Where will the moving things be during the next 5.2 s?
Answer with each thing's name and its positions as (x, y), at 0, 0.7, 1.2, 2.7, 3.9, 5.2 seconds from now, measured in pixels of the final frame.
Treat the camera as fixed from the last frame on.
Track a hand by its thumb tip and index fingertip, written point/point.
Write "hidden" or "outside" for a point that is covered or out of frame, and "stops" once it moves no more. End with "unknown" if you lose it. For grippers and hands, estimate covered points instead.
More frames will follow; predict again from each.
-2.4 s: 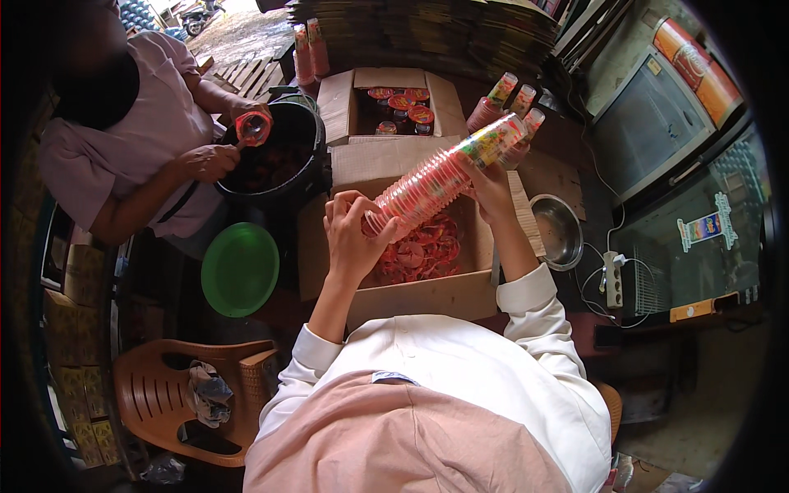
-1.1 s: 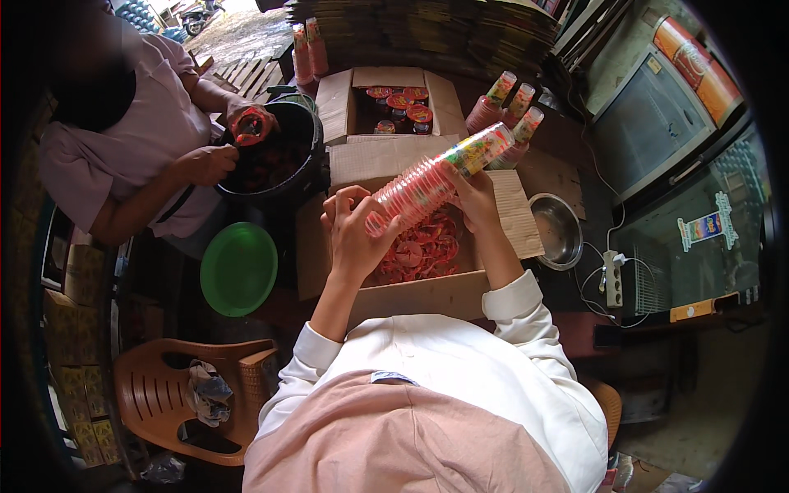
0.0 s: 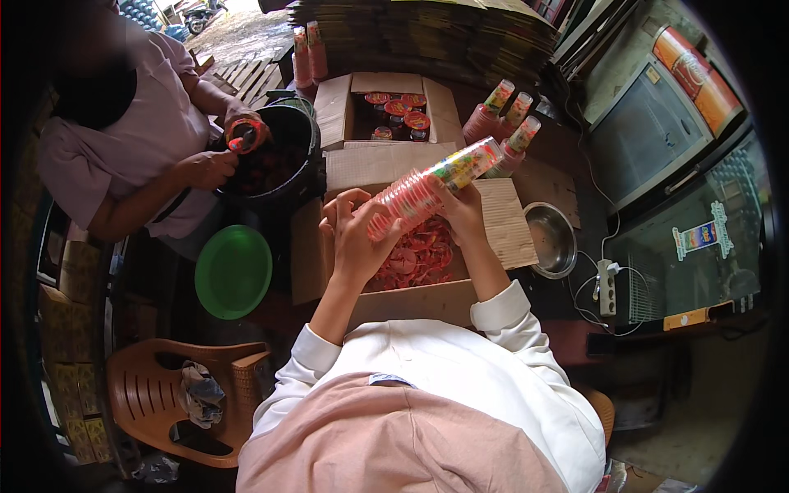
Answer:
stack of nested plastic cups: (432, 189) (427, 191) (426, 190) (507, 138) (487, 150) (487, 150)
drink cup with red foil lid: (417, 123) (417, 123) (417, 123) (417, 123) (417, 122) (417, 270)
left hand: (398, 227)/(386, 214) (397, 226)/(397, 212) (405, 220)/(392, 210) (312, 228)/(299, 213) (351, 210)/(338, 195) (427, 290)/(413, 246)
right hand: (431, 178)/(433, 173) (426, 183)/(430, 176) (419, 185)/(425, 178) (496, 130)/(518, 125) (409, 132)/(430, 114) (450, 287)/(478, 248)

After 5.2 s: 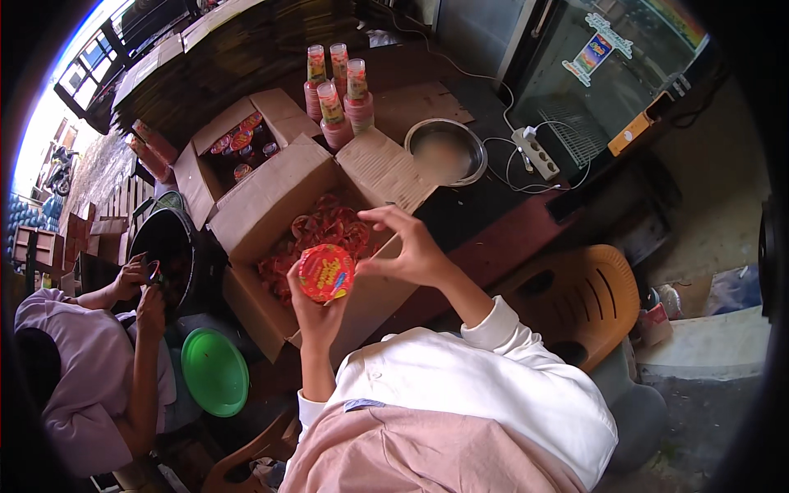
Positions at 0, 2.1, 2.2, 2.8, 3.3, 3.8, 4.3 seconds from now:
drink cup with red foil lid: (325, 274) (287, 269) (290, 259) (293, 229) (295, 234) (297, 237) (298, 241)
small metal cutter blade: hidden (399, 221) (388, 207) (295, 223) (298, 225) (299, 227) (304, 229)
left hand: (350, 282)/(309, 256) (310, 271)/(275, 257) (316, 263)/(276, 245) (320, 240)/(281, 209) (321, 250)/(287, 211) (324, 256)/(294, 214) (323, 263)/(294, 218)
right hand: (360, 269)/(363, 216) (402, 233)/(401, 221) (393, 219)/(392, 207) (327, 220)/(296, 221) (322, 214)/(292, 225) (324, 215)/(290, 230) (324, 213)/(296, 231)

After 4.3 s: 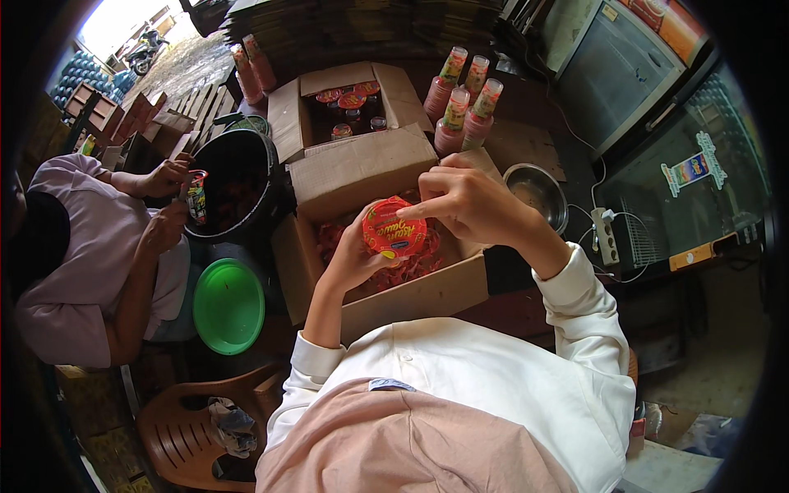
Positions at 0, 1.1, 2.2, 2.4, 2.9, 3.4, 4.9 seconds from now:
drink cup with red foil lid: (394, 228) (385, 216) (366, 215) (366, 211) (380, 206) (379, 203) (384, 200)
small metal cutter blade: (398, 218) (415, 198) (424, 198) (419, 192) (418, 197) (424, 195) (416, 192)
left hand: (405, 259)/(397, 204) (399, 242)/(386, 191) (389, 233)/(356, 191) (388, 225)/(357, 188) (398, 226)/(372, 184) (400, 222)/(370, 182) (406, 219)/(371, 181)
right hand: (436, 216)/(404, 220) (450, 200)/(426, 201) (437, 216)/(437, 194) (428, 209)/(428, 187) (429, 215)/(428, 197) (433, 218)/(435, 194) (425, 214)/(423, 188)

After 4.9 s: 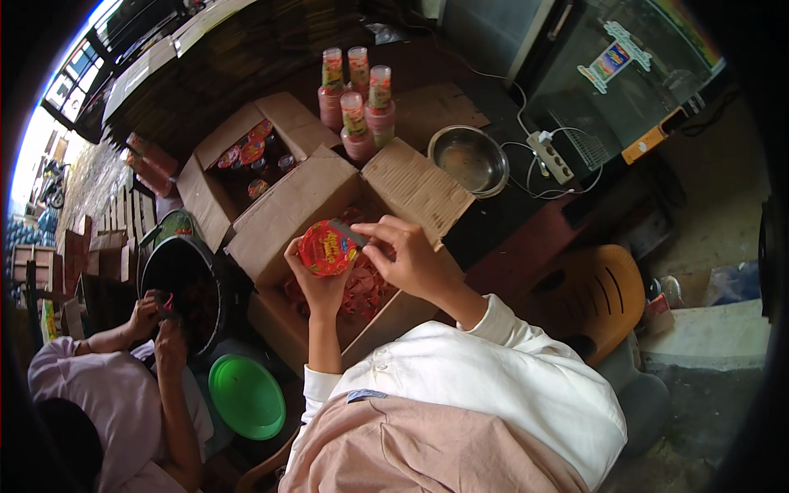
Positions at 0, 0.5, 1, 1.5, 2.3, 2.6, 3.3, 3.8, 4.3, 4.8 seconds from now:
drink cup with red foil lid: (327, 248) (331, 249) (335, 251) (333, 253) (323, 263) (323, 268) (329, 275) (329, 275) (323, 275) (284, 288)
small metal cutter blade: (351, 234) (326, 248) (326, 249) (327, 251) (314, 262) (313, 270) (328, 279) (319, 280) (330, 276) (375, 273)
left hand: (356, 255)/(306, 236) (359, 255)/(308, 238) (361, 260)/(316, 237) (359, 265)/(316, 236) (349, 271)/(304, 248) (348, 277)/(305, 254) (356, 283)/(310, 260) (355, 283)/(309, 259) (350, 282)/(303, 260) (309, 288)/(263, 278)
right hand: (370, 249)/(355, 227) (358, 255)/(335, 247) (361, 255)/(336, 248) (358, 256)/(336, 252) (348, 263)/(325, 262) (348, 270)/(325, 269) (360, 274)/(336, 277) (351, 273)/(327, 276) (366, 273)/(343, 274) (409, 277)/(384, 275)

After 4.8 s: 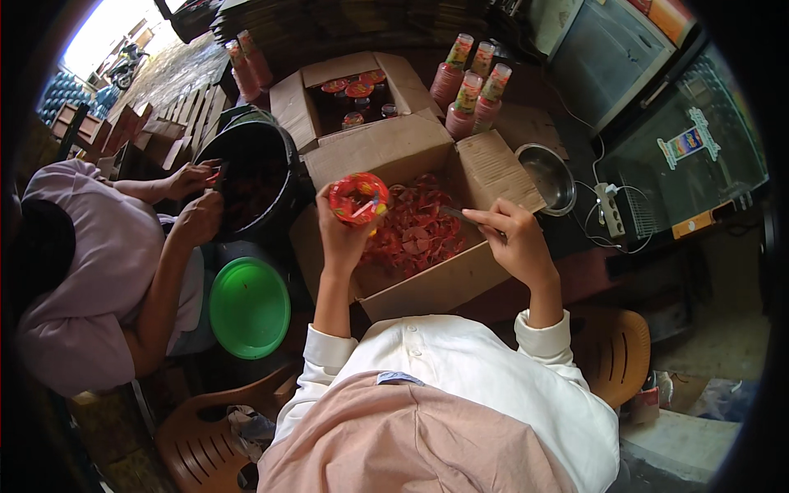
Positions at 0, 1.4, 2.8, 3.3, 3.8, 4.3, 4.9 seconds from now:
drink cup with red foil lid: (359, 200) (242, 201) (246, 191) (248, 205) (368, 188) (446, 217) (430, 222)
small metal cutter blade: (459, 214) (460, 257) (472, 256) (492, 256) (486, 216) (483, 190) (467, 199)
left hand: (383, 209)/(343, 183) (240, 214)/(231, 219) (261, 200)/(229, 193) (265, 207)/(229, 208) (384, 193)/(351, 179) (469, 233)/(446, 194) (457, 233)/(422, 204)
right hand: (486, 230)/(467, 217) (476, 269)/(466, 255) (490, 265)/(480, 248) (505, 266)/(498, 245) (493, 236)/(495, 212) (488, 205)/(492, 192) (474, 214)/(478, 200)

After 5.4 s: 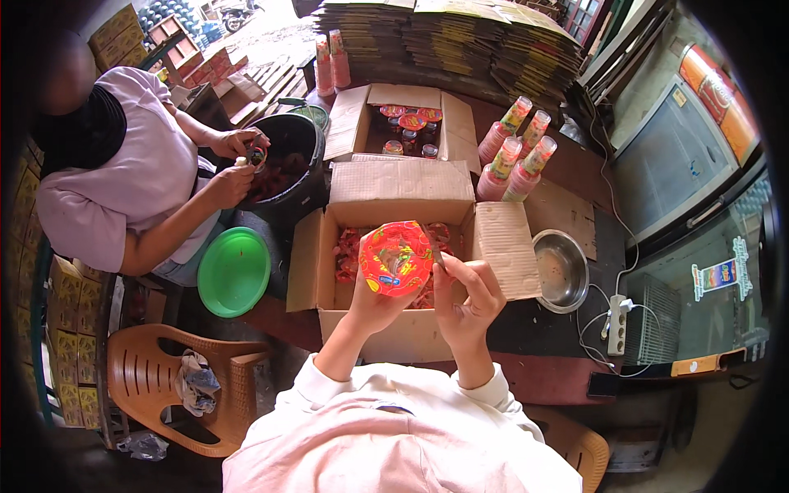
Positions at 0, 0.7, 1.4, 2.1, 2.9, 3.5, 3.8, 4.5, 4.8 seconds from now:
drink cup with red foil lid: (396, 259) (394, 275) (388, 256) (394, 261) (393, 258) (396, 261) (398, 263) (397, 251) (399, 252)
small metal cutter blade: (434, 249) (422, 251) (422, 244) (436, 243) (421, 237) (421, 236) (422, 234) stops
left hand: (421, 280)/(401, 239) (416, 300)/(401, 252) (408, 277)/(401, 247) (410, 288)/(410, 257) (407, 285)/(405, 255) (406, 290)/(408, 259) (418, 291)/(407, 247) (415, 277)/(411, 249) (416, 280)/(414, 248)
right hand: (438, 267)/(444, 253) (429, 272)/(429, 255) (426, 267)/(428, 251) (431, 262)/(438, 244) (425, 258)/(427, 242) (430, 257)/(427, 239) (431, 256)/(429, 237) (428, 257)/(429, 242) (430, 253)/(430, 236)

